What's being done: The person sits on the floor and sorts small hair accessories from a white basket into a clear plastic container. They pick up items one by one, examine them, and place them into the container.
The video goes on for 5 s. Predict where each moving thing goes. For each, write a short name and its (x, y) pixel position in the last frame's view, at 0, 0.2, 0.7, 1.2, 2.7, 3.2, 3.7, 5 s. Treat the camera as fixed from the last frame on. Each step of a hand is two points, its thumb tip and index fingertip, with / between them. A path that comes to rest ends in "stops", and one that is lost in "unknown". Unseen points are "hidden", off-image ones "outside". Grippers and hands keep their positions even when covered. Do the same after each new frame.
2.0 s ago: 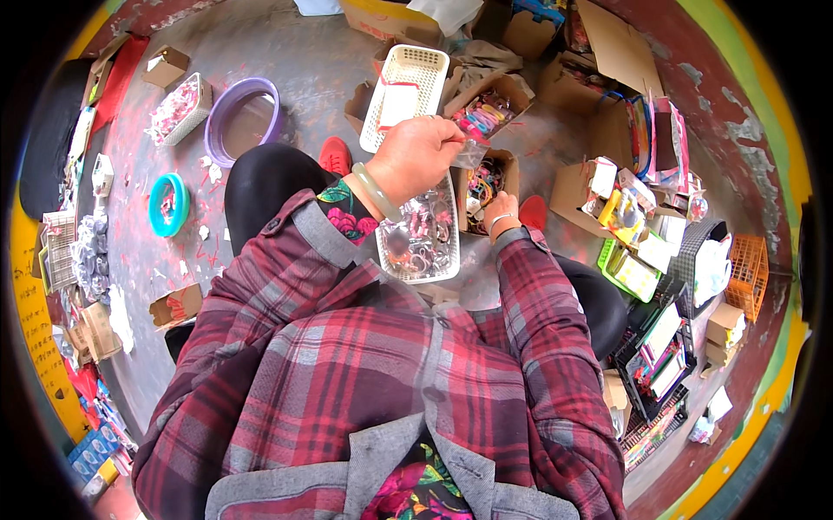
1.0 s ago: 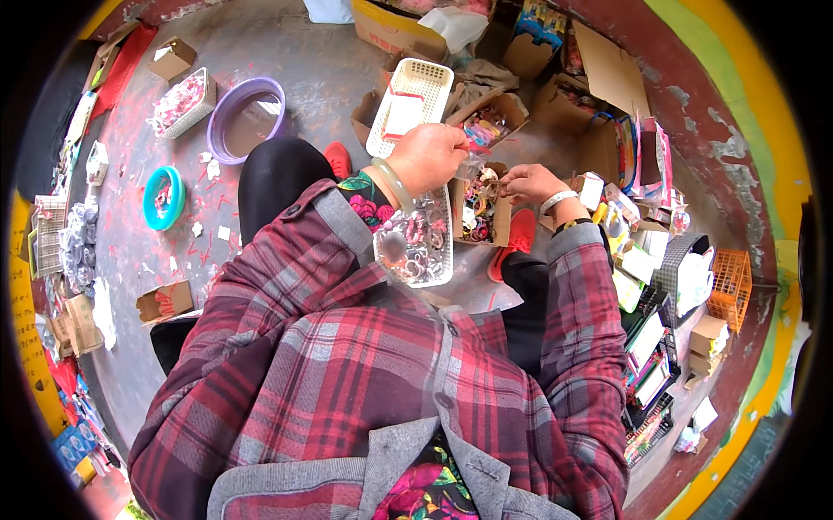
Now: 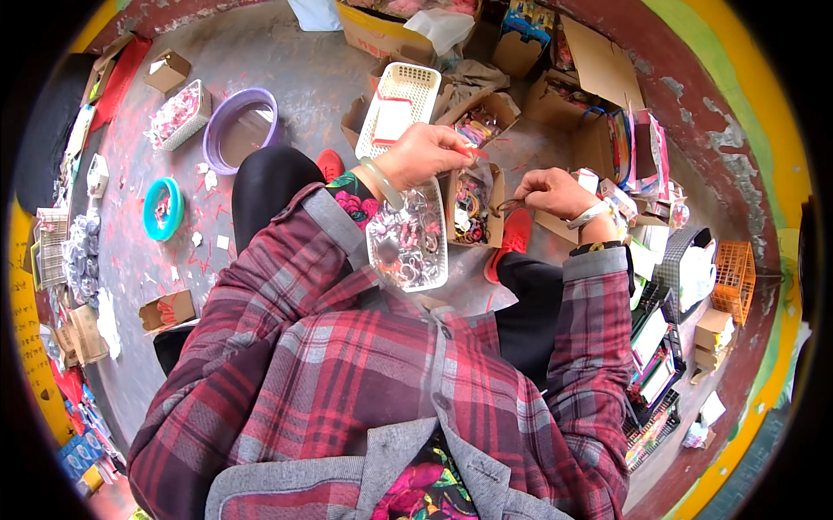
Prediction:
small clear plastic bag: (476, 169) (477, 155) (478, 142) (491, 153) (468, 190) stops
brown beaded hair ties: (476, 153) (486, 157) (491, 148) (510, 146) (483, 176) (486, 178) (486, 181) (477, 176)
left hand: (468, 159)/(471, 160) (469, 149)/(475, 144) (462, 135)/(474, 133) (469, 150)/(476, 148) (462, 178)/(464, 171) (471, 189)/(472, 178) (472, 178)/(478, 179) (476, 164)/(479, 176)
right hand: (530, 200)/(527, 200) (516, 195)/(510, 187) (484, 163)/(488, 126) (521, 140)/(515, 127) (482, 177)/(480, 175) (487, 177)/(488, 175) (489, 183)/(486, 178) (491, 172)/(486, 162)

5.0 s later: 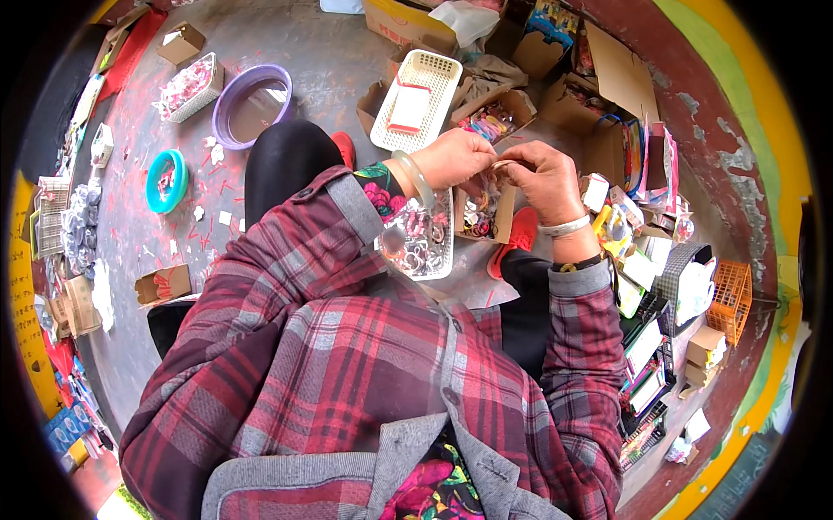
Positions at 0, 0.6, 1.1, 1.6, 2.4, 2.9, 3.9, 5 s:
small clear plastic bag: (485, 186) (486, 187) (487, 178) (484, 172) (496, 147) (500, 152) (503, 152) (498, 161)
brown beaded hair ties: (496, 170) (492, 180) (490, 177) (485, 172) (487, 154) (492, 160) (497, 161) (493, 169)
left hand: (495, 158)/(497, 170) (498, 161)/(499, 172) (500, 153)/(502, 163) (495, 148)/(500, 160) (490, 132)/(496, 142) (498, 127)/(500, 137) (490, 128)/(499, 137) (499, 155)/(502, 157)
right hand: (510, 168)/(506, 157) (501, 177)/(500, 168) (512, 169)/(508, 160) (506, 168)/(499, 155) (528, 153)/(531, 140) (521, 150)/(513, 151) (535, 143)/(528, 145) (527, 150)/(526, 148)

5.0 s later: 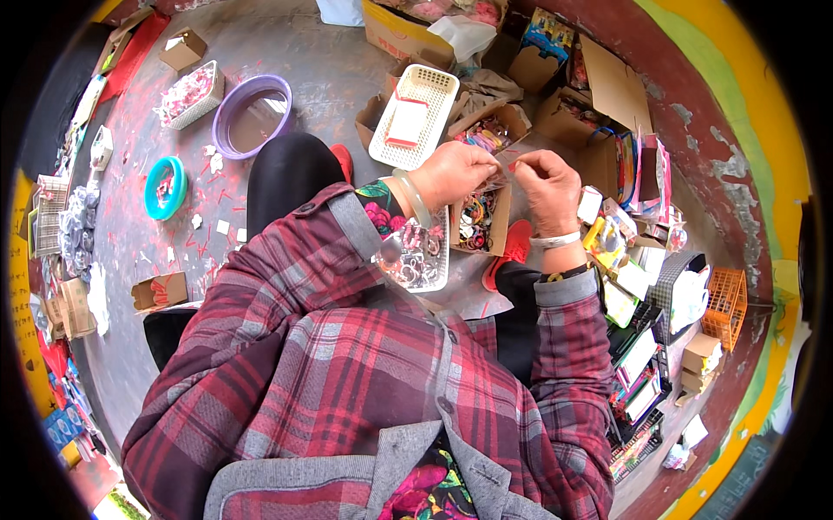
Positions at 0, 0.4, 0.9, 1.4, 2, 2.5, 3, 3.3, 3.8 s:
small clear plastic bag: (495, 175) (474, 174) (474, 174) (488, 175) (503, 162) (497, 171) (502, 181) stops
brown beaded hair ties: (489, 183) (473, 183) (472, 183) (485, 185) (492, 174) (496, 185) stops
thin red peel-off strip: (508, 166) (546, 169) (574, 187) hidden hidden hidden hidden hidden hidden
left hand: (495, 170)/(498, 172) (479, 144)/(485, 153) (478, 142)/(484, 151) (481, 145)/(487, 152) (488, 139)/(499, 145) (492, 148)/(501, 150) (486, 145)/(502, 151) (484, 128)/(499, 145) (490, 139)/(500, 150)
right hand: (523, 165)/(522, 163) (570, 157)/(568, 155) (580, 171)/(583, 171) (615, 181)/(615, 171) (534, 160)/(534, 146) (519, 160)/(516, 152) (532, 164)/(521, 155) (531, 166)/(520, 157) (535, 171)/(520, 155)

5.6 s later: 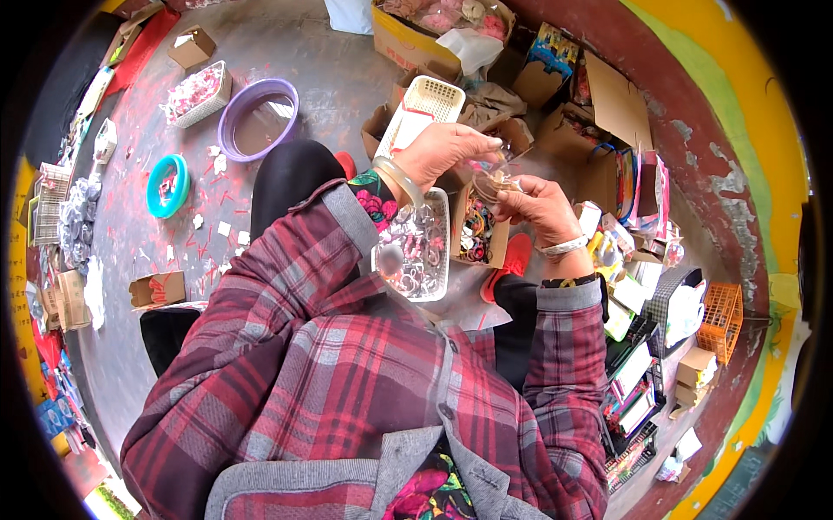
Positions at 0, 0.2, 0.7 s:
small clear plastic bag: (492, 177) (494, 176) (483, 151)
brown beaded hair ties: (496, 185) (498, 182) (488, 151)
left hand: (493, 145)/(494, 150) (487, 143)/(492, 151) (468, 125)/(477, 132)
right hand: (505, 189)/(499, 192) (519, 178)/(510, 186) (543, 167)/(531, 173)

